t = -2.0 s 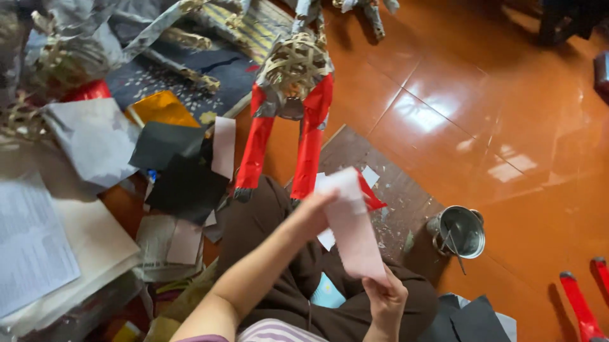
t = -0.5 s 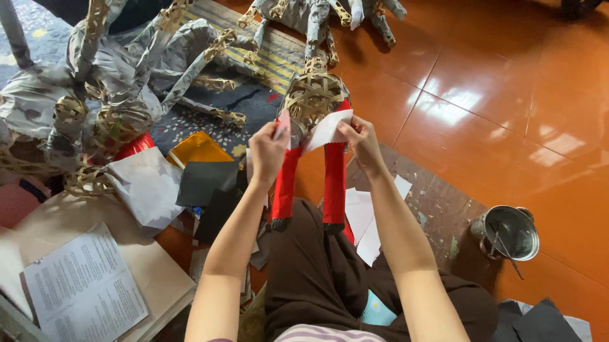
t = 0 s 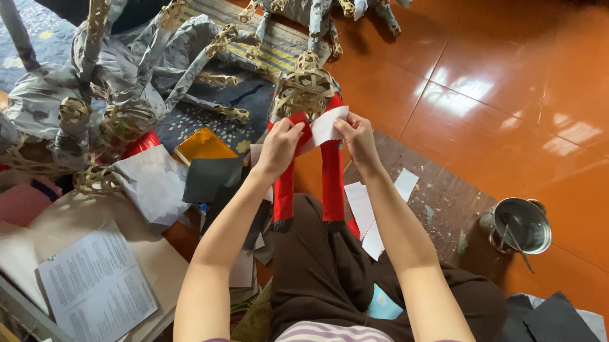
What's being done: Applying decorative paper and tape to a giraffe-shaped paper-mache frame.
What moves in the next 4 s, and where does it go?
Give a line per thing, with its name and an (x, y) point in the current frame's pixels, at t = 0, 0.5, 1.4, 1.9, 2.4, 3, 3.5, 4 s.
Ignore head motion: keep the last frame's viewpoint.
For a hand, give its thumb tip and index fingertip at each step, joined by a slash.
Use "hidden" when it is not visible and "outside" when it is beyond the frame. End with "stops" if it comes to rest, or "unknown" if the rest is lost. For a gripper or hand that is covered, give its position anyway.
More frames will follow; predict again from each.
woven bamboo animal frame with red legs: (307, 116) (307, 116) (313, 113) (309, 114) (306, 112) (313, 117) (327, 124) (331, 155)
red paper strip with white back: (316, 131) (302, 120) (287, 117) (288, 122) (290, 127) (291, 136) hidden hidden
red paper strip with white back: (398, 195) (398, 195) (398, 195) (398, 195) (398, 195) (398, 195) (398, 195) (401, 227)
left hand: (302, 135)/(303, 126) (300, 145)/(297, 145) (273, 112)/(276, 111) (273, 112)/(272, 109) (277, 111)/(281, 108) (269, 129)/(283, 118) (266, 177)/(279, 163) (361, 259)/(367, 263)
right hand: (337, 120)/(328, 120) (305, 105)/(309, 116) (298, 127)/(310, 94) (302, 122)/(311, 98) (304, 122)/(316, 99) (305, 121)/(311, 105) (345, 196)/(364, 170) (388, 261)/(393, 250)

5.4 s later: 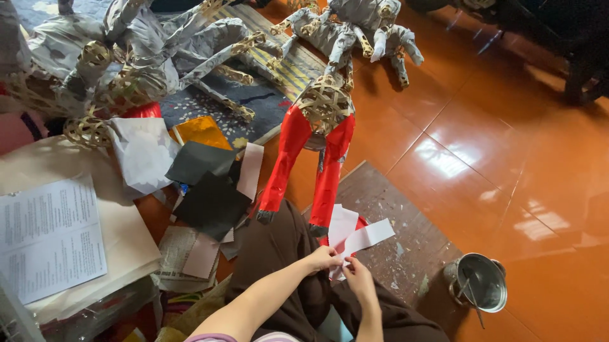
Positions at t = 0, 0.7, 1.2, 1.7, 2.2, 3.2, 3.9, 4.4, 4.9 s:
red paper strip with white back: (365, 238) (358, 249) (361, 251) (361, 251) (362, 249) (360, 250) (362, 250) (364, 262) (368, 264)
metal tongs: (474, 302) (464, 290) (460, 295) (462, 296) (460, 293) (461, 296) (464, 298) (473, 301) (377, 271)
left hand: (345, 263)/(342, 260) (332, 263)/(342, 252) (336, 263)/(340, 259) (339, 266)/(341, 261) (339, 265)/(342, 260) (338, 266)/(339, 258) (339, 270)/(341, 260) (344, 276)/(340, 274) (346, 285)/(345, 276)
right hand: (345, 265)/(348, 257) (453, 293)/(473, 298) (459, 297)/(462, 297) (453, 308)/(450, 307) (451, 309)/(451, 318) (452, 306)/(448, 304) (454, 307)/(449, 304) (453, 310)/(453, 307) (375, 308)/(385, 291)

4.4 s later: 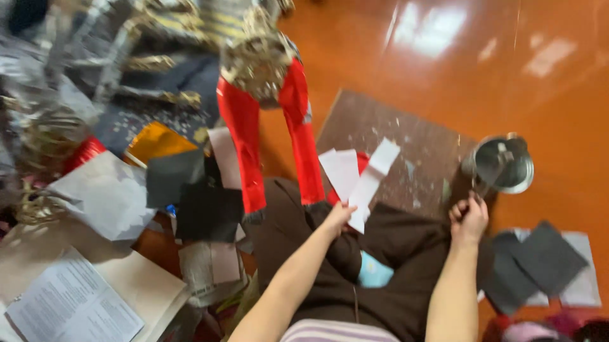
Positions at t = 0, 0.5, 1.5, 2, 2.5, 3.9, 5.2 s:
red paper strip with white back: (372, 182) (377, 182) (372, 188) (365, 190) (356, 179) stops
metal tongs: (489, 179) (385, 191) (391, 169) (466, 165) (470, 187) (474, 168) (473, 177)
left hand: (358, 205)/(354, 204) (363, 213)/(359, 204) (350, 224)/(357, 209) (349, 226)/(358, 209) (343, 213)/(345, 202) (347, 210)/(350, 200) (351, 212)/(354, 203)
right hand: (471, 195)/(471, 191) (396, 225)/(400, 205) (392, 199)/(401, 183) (453, 190)/(464, 180) (479, 187)/(466, 182) (499, 179)/(483, 169) (494, 185)/(471, 177)

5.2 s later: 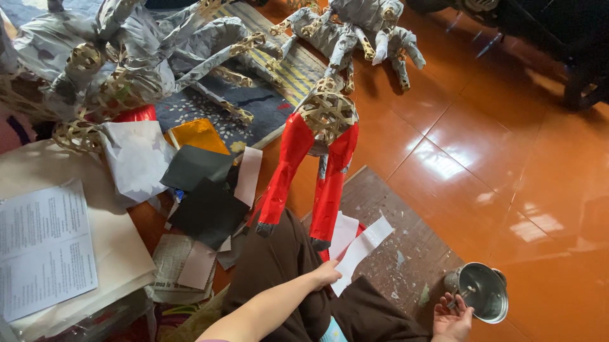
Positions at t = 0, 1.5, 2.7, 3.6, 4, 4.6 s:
woven bamboo animal frame with red legs: (321, 141) (321, 141) (321, 141) (321, 141) (321, 141) (333, 152)
red paper strip with white back: (361, 250) (360, 248) (365, 252) (366, 242) (366, 254) (472, 309)
metal tongs: (461, 294) (463, 291) (391, 257) (477, 315) (469, 307) hidden
left hand: (343, 276)/(347, 269) (341, 275)/(344, 266) (342, 284)/(348, 279) (350, 264)/(356, 264) (362, 279)/(367, 271) (343, 238)/(355, 239)
right hand: (477, 310)/(458, 294) (457, 303)/(450, 297) (382, 297)/(390, 285) outside (439, 315)/(449, 313) (498, 317)/(501, 307)

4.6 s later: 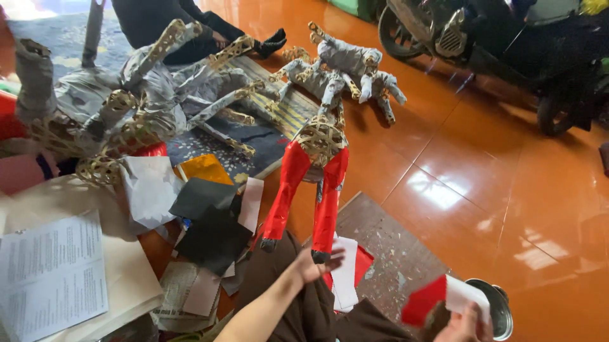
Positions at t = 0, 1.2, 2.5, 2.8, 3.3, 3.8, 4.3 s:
red paper strip with white back: (447, 296) (360, 234) (315, 178) (313, 178) (324, 175) (342, 171) (340, 176)
left hand: (328, 240)/(340, 242) (301, 216)/(321, 226) (318, 193)/(327, 189) (307, 183)/(316, 180) (323, 179)/(327, 173) (341, 198)/(346, 182) (344, 199)/(349, 175)
right hand: (470, 301)/(473, 292) (373, 226)/(368, 223) (325, 170)/(323, 176) (318, 198)/(317, 176) (345, 176)/(341, 171) (344, 180)/(355, 178) (355, 185)/(351, 183)

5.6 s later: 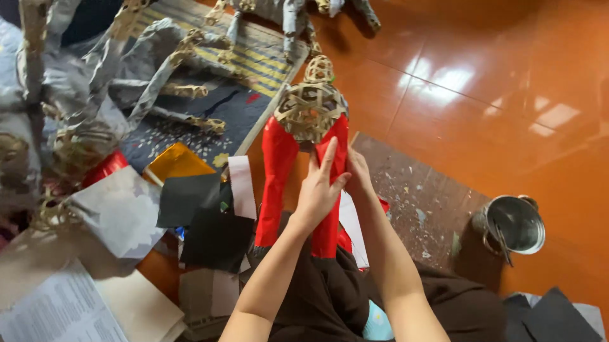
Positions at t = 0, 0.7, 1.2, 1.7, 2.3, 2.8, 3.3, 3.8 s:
woven bamboo animal frame with red legs: (306, 141) (308, 138) (310, 139) (309, 140) (299, 143) (306, 136) (304, 132) (328, 123)
left hand: (348, 177)/(334, 139) (345, 184)/(319, 140) (343, 191)/(312, 159) (347, 212)/(316, 179) (244, 224)/(258, 211) (270, 146)/(259, 123) (249, 148)/(242, 131) (284, 220)/(278, 180)
right hand: (349, 142)/(337, 146) (345, 118)/(344, 129) (364, 148)/(357, 133) (320, 144)/(360, 105) (308, 254)/(335, 205) (353, 172)/(355, 152) (343, 180)/(349, 160) (335, 252)/(341, 205)

